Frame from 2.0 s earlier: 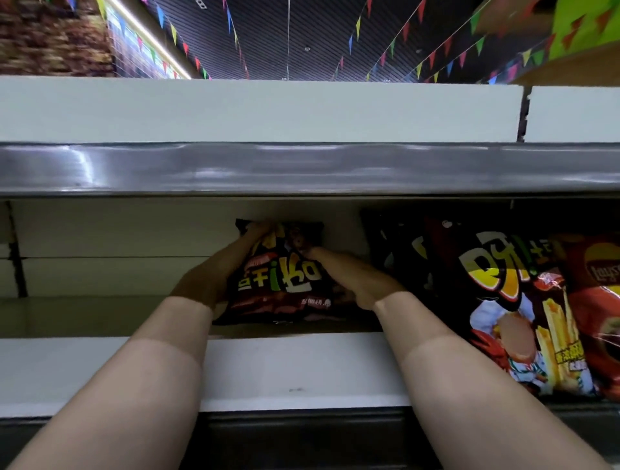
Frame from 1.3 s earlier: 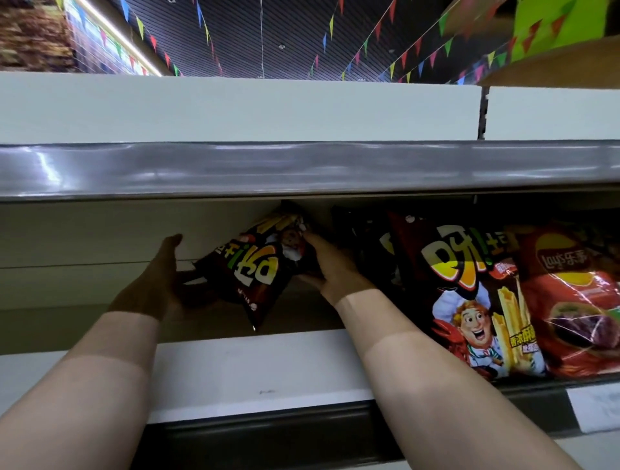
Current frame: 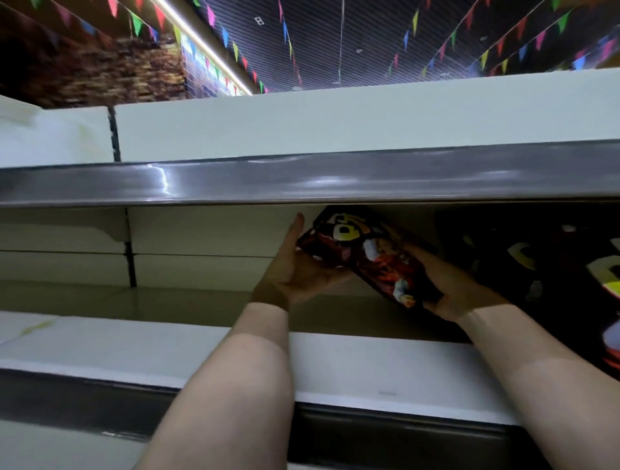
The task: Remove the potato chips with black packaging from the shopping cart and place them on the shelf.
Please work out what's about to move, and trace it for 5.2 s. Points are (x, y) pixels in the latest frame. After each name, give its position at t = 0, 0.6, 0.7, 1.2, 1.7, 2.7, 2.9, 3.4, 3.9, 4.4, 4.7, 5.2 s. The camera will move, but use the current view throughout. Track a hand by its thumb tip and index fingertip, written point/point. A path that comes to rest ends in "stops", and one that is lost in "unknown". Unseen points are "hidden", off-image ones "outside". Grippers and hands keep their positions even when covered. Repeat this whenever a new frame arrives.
black potato chip bag: (368, 254) (367, 279) (382, 270) (394, 266) (395, 260) (421, 284) stops
left hand: (323, 217)/(347, 230) (348, 234)/(366, 253) (365, 229)/(374, 253) (387, 277)/(360, 254) (388, 285)/(375, 254) (209, 386)/(207, 358) outside unknown
right hand: (398, 247)/(388, 258) (366, 254)/(370, 262) (378, 243)/(385, 242) (401, 261)/(409, 243) (402, 264)/(428, 220) (250, 416)/(245, 382) outside unknown

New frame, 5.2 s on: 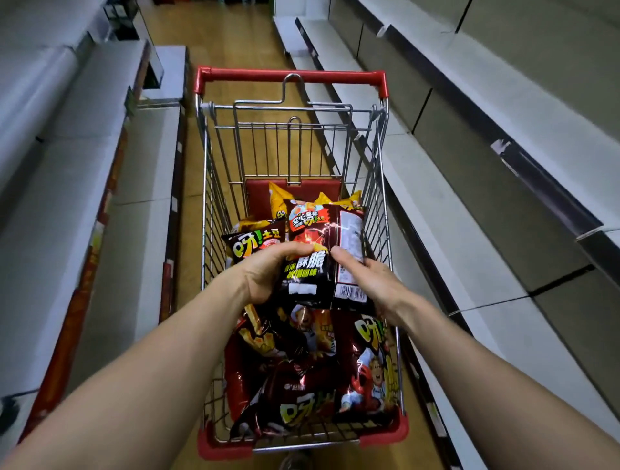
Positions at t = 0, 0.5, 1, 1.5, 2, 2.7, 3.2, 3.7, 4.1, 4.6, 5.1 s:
black potato chip bag: (325, 252) (271, 243) (294, 206) (303, 100) (340, 94) hidden hidden hidden hidden hidden hidden
black potato chip bag: (260, 329) (260, 329) (253, 302) (366, 199) (467, 100) hidden hidden hidden hidden hidden hidden
left hand: (317, 252)/(323, 258) (270, 234)/(268, 246) (294, 200)/(285, 205) (320, 98)/(294, 99) (377, 103)/(319, 83) unknown
right hand: (328, 240)/(338, 255) (307, 299)/(296, 290) (256, 315)/(276, 282) (372, 205)/(377, 211) (468, 138)/(464, 135) unknown

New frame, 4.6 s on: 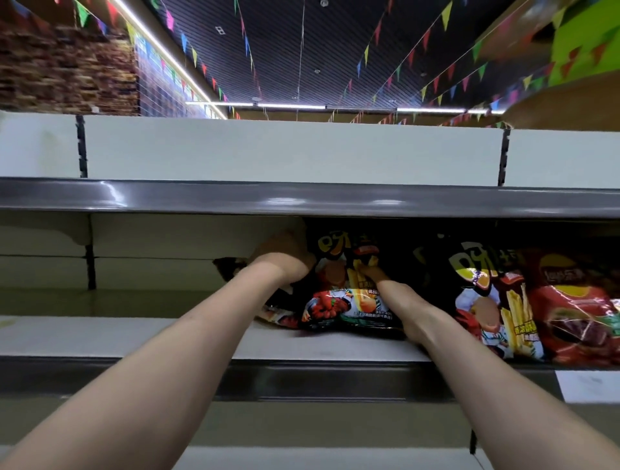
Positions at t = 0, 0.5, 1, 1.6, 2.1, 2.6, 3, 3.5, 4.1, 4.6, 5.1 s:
black potato chip bag: (260, 294) (260, 294) (260, 294) (228, 298) (228, 301) (244, 299) (252, 303) (271, 290) (259, 289) (267, 288) (266, 291)
black potato chip bag: (347, 281) (362, 271) (367, 275) (352, 277) (348, 288) stops
left hand: (316, 251)/(295, 238) (363, 261)/(328, 239) (357, 255)/(328, 245) (292, 276)/(268, 257) (248, 286)/(210, 277) (244, 274)/(251, 292) (228, 262)/(237, 309) (239, 253)/(255, 281) (227, 259)/(254, 272) (212, 228)/(236, 249) (201, 263)/(262, 275)
right hand: (354, 275)/(356, 295) (373, 264)/(372, 266) (365, 260)/(389, 242) (326, 290)/(325, 277) (250, 297)/(275, 303) (294, 271)/(299, 277) (277, 321)/(288, 289) (278, 317)/(291, 283) (312, 320)/(304, 307) (286, 297)/(306, 274) (290, 290)/(317, 275)

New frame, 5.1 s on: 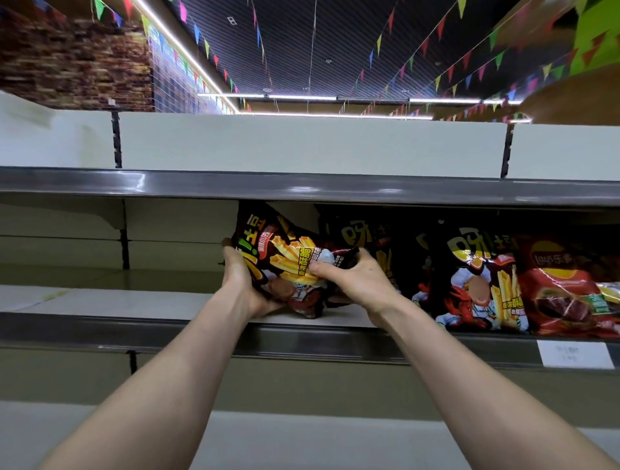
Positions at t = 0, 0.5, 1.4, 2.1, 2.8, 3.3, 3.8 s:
black potato chip bag: (289, 262) (296, 270) (379, 266) (376, 270) (362, 271) stops
left hand: (229, 242)/(280, 255) (270, 245)/(299, 267) (387, 263)/(357, 271) (345, 277)/(340, 280) (326, 259)/(321, 257) (349, 267)/(342, 256) (322, 208)/(346, 226)
right hand: (307, 265)/(329, 255) (314, 248)/(327, 263) (404, 275)/(402, 271) (387, 253)/(400, 269) (369, 251)/(389, 266) (382, 252)/(387, 265) (362, 250)/(378, 266)

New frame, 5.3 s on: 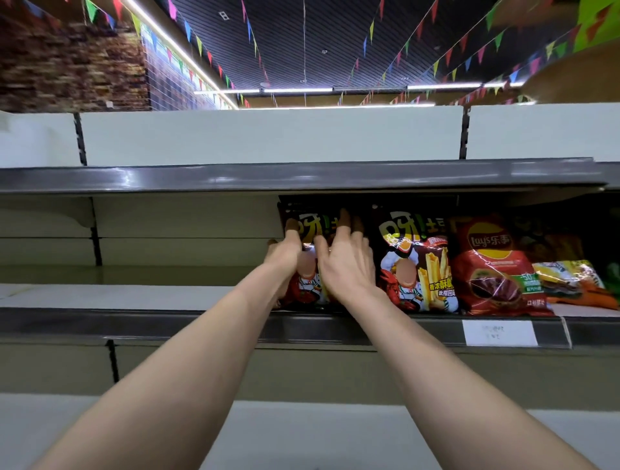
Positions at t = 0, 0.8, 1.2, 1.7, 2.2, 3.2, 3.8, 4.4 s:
black potato chip bag: (322, 257) (305, 256) stops
left hand: (295, 226)/(298, 250) (3, 394)/outside unknown
right hand: (320, 235)/(341, 223) (31, 411)/(26, 399) unknown

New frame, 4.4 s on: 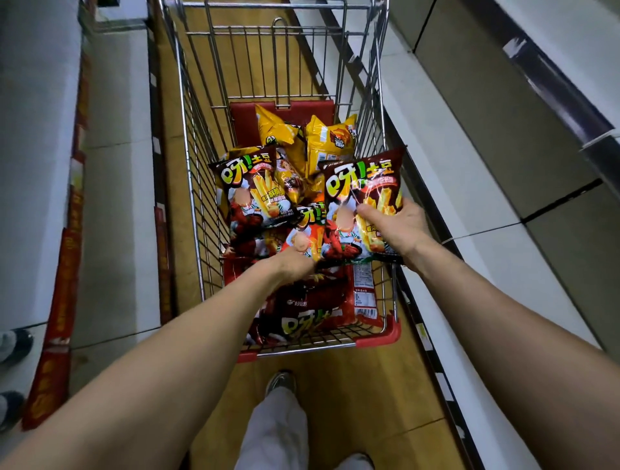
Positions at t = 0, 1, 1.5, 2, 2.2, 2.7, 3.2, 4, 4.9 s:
black potato chip bag: (362, 208) (559, 41) hidden hidden hidden hidden hidden hidden hidden
black potato chip bag: (302, 308) (316, 168) hidden hidden hidden hidden hidden hidden hidden
left hand: (317, 263)/(313, 267) (328, 106)/(295, 134) unknown
right hand: (354, 206)/(373, 204) (496, 70)/(531, 43) unknown

